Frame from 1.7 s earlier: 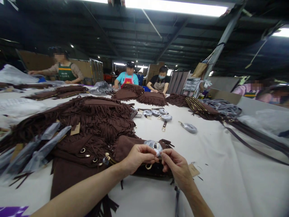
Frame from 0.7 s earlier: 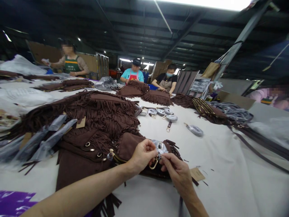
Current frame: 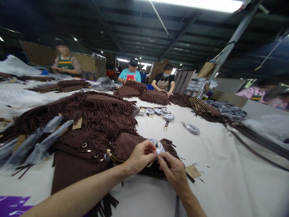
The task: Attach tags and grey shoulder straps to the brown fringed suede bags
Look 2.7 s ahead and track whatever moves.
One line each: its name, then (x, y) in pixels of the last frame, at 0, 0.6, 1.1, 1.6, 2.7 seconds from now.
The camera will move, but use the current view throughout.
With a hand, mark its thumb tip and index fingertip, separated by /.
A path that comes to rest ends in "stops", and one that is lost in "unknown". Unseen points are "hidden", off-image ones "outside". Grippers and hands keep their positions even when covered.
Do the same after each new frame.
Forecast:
coiled grey shoulder strap: (156, 147) (157, 147) (156, 147) (150, 148) hidden
brown fringed suede bag: (140, 154) (140, 154) (140, 154) (141, 157) (146, 162)
left hand: (159, 156)/(155, 152) (153, 156)/(153, 154) (151, 156)/(155, 154) (127, 161)/(129, 163) (133, 147)/(134, 150)
right hand: (159, 157)/(158, 161) (157, 158)/(156, 165) (156, 159)/(157, 168) (152, 146)/(155, 145) (139, 167)/(132, 160)

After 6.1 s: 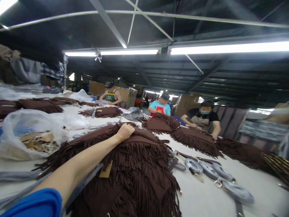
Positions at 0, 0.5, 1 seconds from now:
brown fringed suede bag: (138, 139) outside outside
left hand: (132, 132)/(131, 133) outside outside

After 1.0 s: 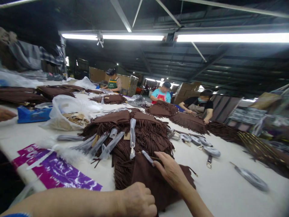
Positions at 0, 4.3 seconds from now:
bunch of coiled grey straps: (199, 142) (194, 151)
left hand: (153, 214)/(147, 209) (171, 161)/(167, 161)
right hand: (156, 162)/(154, 156) (181, 149)/(180, 146)

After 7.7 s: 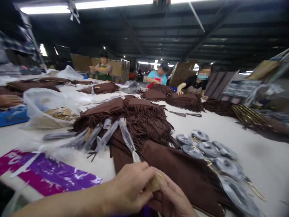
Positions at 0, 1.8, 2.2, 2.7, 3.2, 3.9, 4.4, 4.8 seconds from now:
brown cardboard hang tag: (155, 183) hidden hidden outside (166, 215) outside (154, 207) (147, 200)
left hand: (147, 188)/(152, 179) (136, 168)/(144, 167) (137, 163)/(143, 163) (134, 172)/(135, 174) (129, 167)/(138, 169) (129, 170)/(132, 172) (128, 169)/(135, 169) (131, 166)/(136, 168)
right hand: (165, 175)/(150, 169) outside (152, 190)/(152, 199) (143, 188)/(143, 198) (147, 172)/(148, 182) (146, 173)/(143, 180) (144, 170)/(145, 177) (142, 168)/(142, 175)

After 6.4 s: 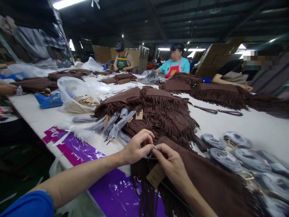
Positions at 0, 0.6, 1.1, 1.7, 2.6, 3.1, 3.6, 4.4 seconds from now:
brown cardboard hang tag: (156, 175) (158, 176) (157, 175) (150, 173) (152, 154) (151, 153) (153, 152) (116, 154)
left hand: (151, 147)/(150, 148) (150, 153)/(153, 158) (149, 152)/(150, 156) (149, 147)/(146, 148) (147, 141)/(143, 143) (148, 143)/(147, 146) (152, 154)/(158, 151) (116, 144)/(116, 144)
right hand: (153, 149)/(153, 156) (154, 149)/(154, 154) (153, 148)/(154, 154) (155, 159)/(155, 161) (156, 154)/(154, 161) (153, 156)/(152, 163) (154, 152)/(154, 160) (154, 155)/(154, 158)

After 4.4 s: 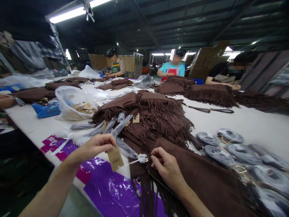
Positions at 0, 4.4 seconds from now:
brown fringed suede bag: (198, 178) (214, 186)
left hand: (115, 148)/(115, 148) (212, 177)/(205, 179)
right hand: (152, 156)/(152, 159) outside

